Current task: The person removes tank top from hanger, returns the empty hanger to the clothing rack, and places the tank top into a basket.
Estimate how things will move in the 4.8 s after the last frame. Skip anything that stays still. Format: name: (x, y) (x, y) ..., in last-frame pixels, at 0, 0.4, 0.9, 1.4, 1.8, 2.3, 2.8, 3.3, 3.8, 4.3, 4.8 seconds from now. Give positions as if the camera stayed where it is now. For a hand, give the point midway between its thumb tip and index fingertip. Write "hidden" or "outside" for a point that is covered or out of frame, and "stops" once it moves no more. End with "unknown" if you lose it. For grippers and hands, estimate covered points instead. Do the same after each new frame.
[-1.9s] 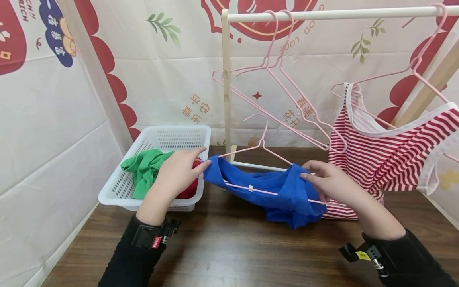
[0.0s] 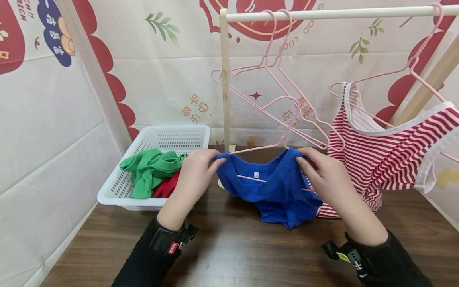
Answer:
pink wire hanger: (283, 144) (288, 141) (297, 140) (310, 136) (316, 133) (310, 141) (295, 147) (292, 145) (292, 144) (278, 138) (257, 129)
left hand: (230, 159) (231, 155) (224, 152) (214, 148) (215, 151) (222, 155) (229, 158) (236, 170) (224, 165) (207, 159) (188, 154)
right hand: (304, 155) (308, 152) (318, 151) (332, 147) (333, 147) (331, 153) (318, 159) (315, 156) (314, 157) (313, 161) (315, 162)

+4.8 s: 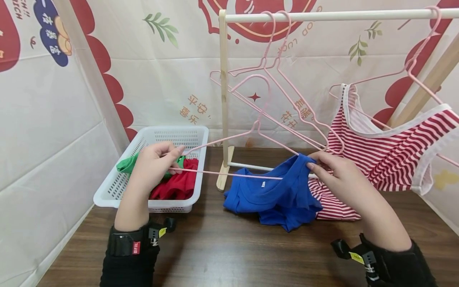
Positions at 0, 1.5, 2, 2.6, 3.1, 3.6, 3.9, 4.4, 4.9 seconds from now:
pink wire hanger: (256, 130) (213, 106) (231, 127) (239, 129) (247, 127) (276, 126) (308, 111) (387, 81) (422, 71)
left hand: (186, 155) (155, 152) (166, 155) (169, 156) (180, 152) (190, 140) (181, 131) (201, 146) (216, 155)
right hand: (314, 164) (325, 162) (315, 170) (308, 174) (326, 171) (354, 174) (375, 167) (406, 161) (434, 167)

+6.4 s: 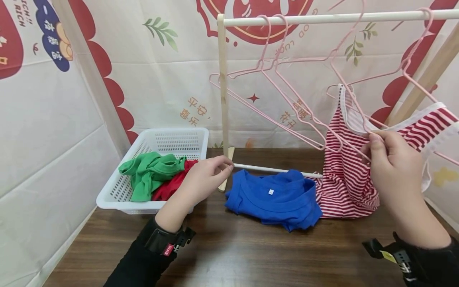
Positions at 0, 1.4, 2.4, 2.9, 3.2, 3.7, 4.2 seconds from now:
pink wire hanger: (331, 60) (298, 70) stops
left hand: (240, 168) (255, 180) (259, 187) (263, 198) (261, 199) (253, 204) (249, 183)
right hand: (378, 137) (355, 128) (314, 174) (296, 197) (297, 203) (300, 200) (308, 187)

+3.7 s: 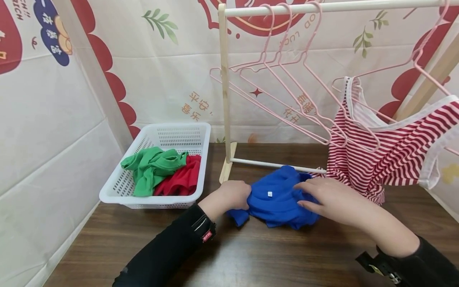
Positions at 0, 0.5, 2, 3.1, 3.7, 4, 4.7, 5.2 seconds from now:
blue top: (276, 199) (275, 196) (264, 195) (259, 187) (243, 164) (235, 144) (194, 109) (183, 111)
left hand: (255, 200) (252, 178) (281, 193) (262, 184) (239, 151) (229, 130) (183, 93) (179, 94)
right hand: (303, 196) (311, 183) (299, 184) (298, 175) (291, 164) (290, 161) (285, 164) (283, 168)

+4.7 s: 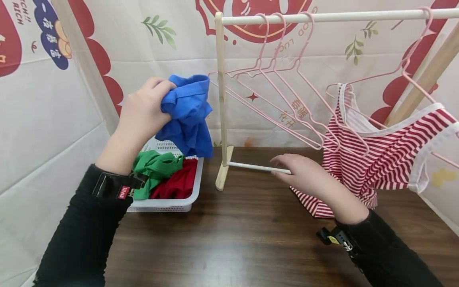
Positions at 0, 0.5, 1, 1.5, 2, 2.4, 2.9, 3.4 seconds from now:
blue top: (188, 114) (178, 116) (179, 132) (184, 141) (183, 146) (173, 149) stops
left hand: (180, 97) (176, 98) (183, 117) (188, 133) (195, 140) (210, 142) (234, 149) (254, 150)
right hand: (280, 167) (278, 171) (278, 174) (277, 175) (276, 175) (278, 170) (281, 167) (303, 160)

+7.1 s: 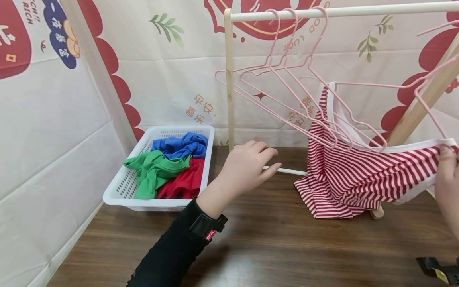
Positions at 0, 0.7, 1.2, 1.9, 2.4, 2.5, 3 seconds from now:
red and white striped tank top: (362, 175) (347, 179) (337, 186) (324, 192) (315, 198) (313, 198) (310, 199)
pink wire hanger: (418, 86) (381, 107) (352, 123) (319, 140) (299, 148) (295, 148) (285, 154)
left hand: (285, 158) (271, 156) (266, 156) (268, 163) (261, 168) (258, 173) (251, 189)
right hand: (458, 146) (417, 160) (392, 167) (363, 176) (347, 179) (345, 179) (340, 178)

